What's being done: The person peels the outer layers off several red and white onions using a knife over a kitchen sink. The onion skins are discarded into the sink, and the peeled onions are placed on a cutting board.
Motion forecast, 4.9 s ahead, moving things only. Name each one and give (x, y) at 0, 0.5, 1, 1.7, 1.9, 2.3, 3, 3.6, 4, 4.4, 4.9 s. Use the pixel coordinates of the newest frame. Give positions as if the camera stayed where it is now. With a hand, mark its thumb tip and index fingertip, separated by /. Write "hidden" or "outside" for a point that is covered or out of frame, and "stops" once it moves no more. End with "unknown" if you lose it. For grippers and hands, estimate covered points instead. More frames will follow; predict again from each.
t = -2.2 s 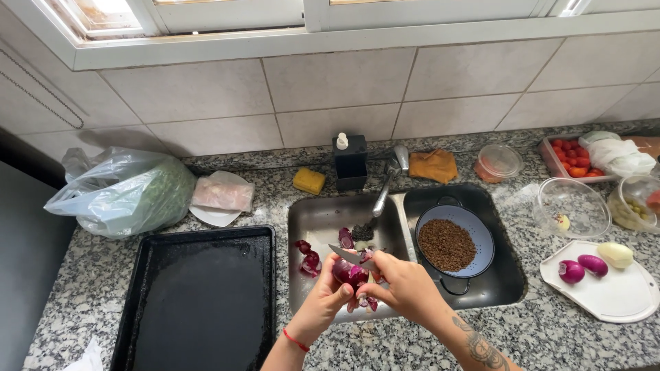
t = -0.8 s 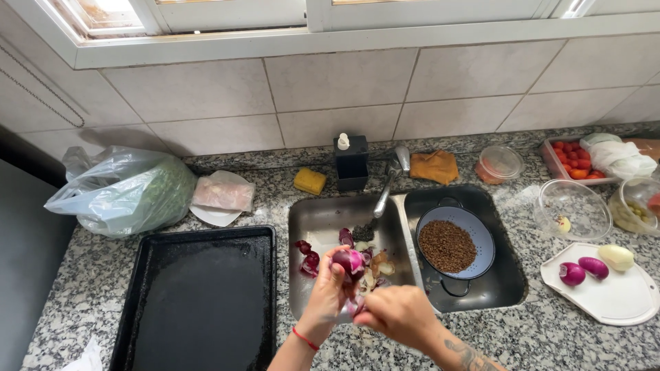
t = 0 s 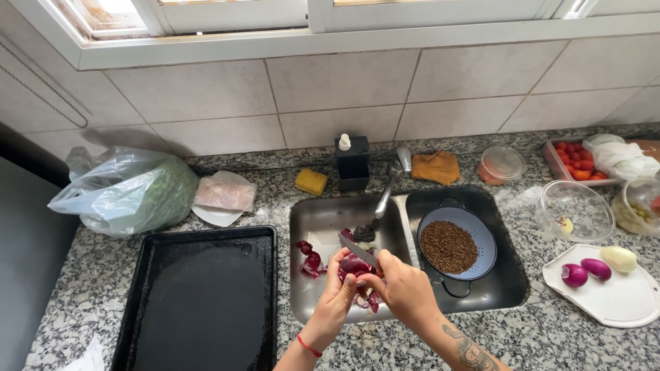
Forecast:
red onion: (354, 268) (352, 267) (357, 267) (337, 265) (343, 268) (341, 260) (350, 268) (354, 271) (355, 273) (355, 284) (355, 286)
small paring knife: (363, 255) (363, 253) (363, 254) (356, 282) (365, 268) (363, 264) (362, 256) (361, 257) (372, 252) (370, 269) (370, 268)
left hand: (351, 275)/(349, 251) (348, 280)/(350, 253) (361, 284)/(350, 251) (352, 286)/(339, 248) (334, 266)/(346, 251) (322, 255)/(338, 243) (349, 276)/(350, 248) (341, 261)/(354, 254) (353, 281)/(361, 256) (361, 307)/(359, 261) (360, 311)/(361, 264)
right hand: (360, 278)/(384, 275) (367, 272)/(381, 280) (370, 272)/(378, 283) (368, 291)/(378, 301) (375, 285)/(391, 297) (358, 328)/(379, 323) (360, 280)/(381, 285) (368, 275)/(386, 288) (371, 275)/(373, 281) (372, 293)/(386, 294) (377, 294)/(380, 300)

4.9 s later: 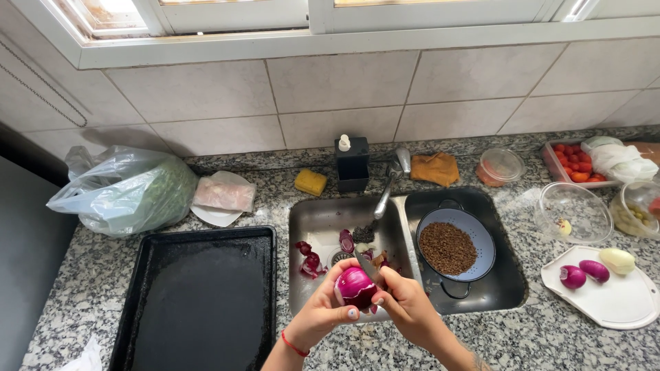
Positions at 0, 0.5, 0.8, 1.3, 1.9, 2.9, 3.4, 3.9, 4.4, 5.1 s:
red onion: (355, 286) (353, 286) (350, 265) (363, 278) (356, 282) (353, 276) (345, 255) (349, 261) (348, 260) (334, 254)
small paring knife: (370, 269) (368, 269) (375, 246) (388, 247) (371, 271) (360, 271) (357, 256) (368, 260) (355, 261) (345, 285)
left hand: (359, 312)/(361, 264) (358, 311)/(360, 264) (335, 266)/(359, 254) (354, 282)/(365, 256) (366, 306)/(356, 265) (365, 298)/(359, 258) (357, 272)/(347, 241) (359, 280)/(348, 247) (355, 275)/(350, 245) (339, 262)/(330, 238)
right hand: (377, 294)/(380, 300) (373, 292)/(377, 300) (364, 287)/(381, 284) (372, 285)/(386, 278) (374, 293)/(382, 283) (372, 281)/(392, 291) (365, 265)/(385, 274) (366, 269)/(384, 272) (359, 276)/(374, 280) (353, 294)/(376, 295)

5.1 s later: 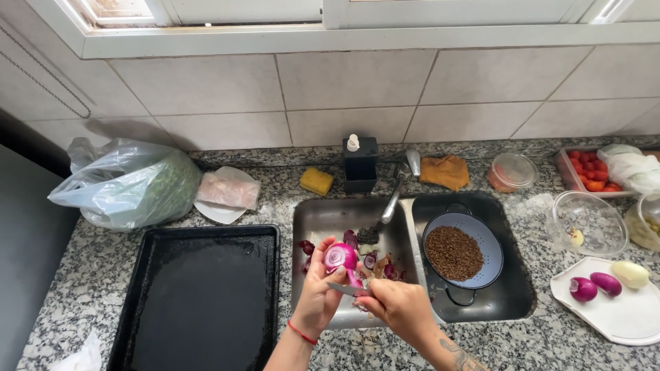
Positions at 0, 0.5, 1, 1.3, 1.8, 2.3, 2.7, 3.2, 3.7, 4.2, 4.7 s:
red onion: (340, 259) (317, 257) (365, 242) (379, 230) (384, 224) (374, 231) (349, 260) (380, 246) (378, 238) (374, 224) (358, 249)
small paring knife: (351, 291) (364, 299) (406, 158) (397, 161) (421, 208) (392, 239) (388, 227) (389, 228) (391, 247) (392, 265) (400, 305)
left hand: (345, 267)/(336, 241) (315, 248)/(314, 245) (377, 256)/(370, 230) (392, 242)/(384, 219) (397, 227)/(389, 214) (368, 218)/(376, 221) (352, 251)/(361, 246) (386, 230)/(387, 230) (383, 231)/(390, 226) (379, 226)/(375, 215) (371, 258)/(361, 250)
right hand: (359, 301)/(381, 302) (361, 309)/(383, 310) (408, 176)/(416, 150) (417, 170)/(410, 146) (420, 224)/(426, 216) (399, 244)/(393, 230) (405, 245)/(393, 226) (405, 243)/(403, 240) (387, 242)/(377, 238) (400, 257)/(390, 258) (413, 318)/(405, 309)

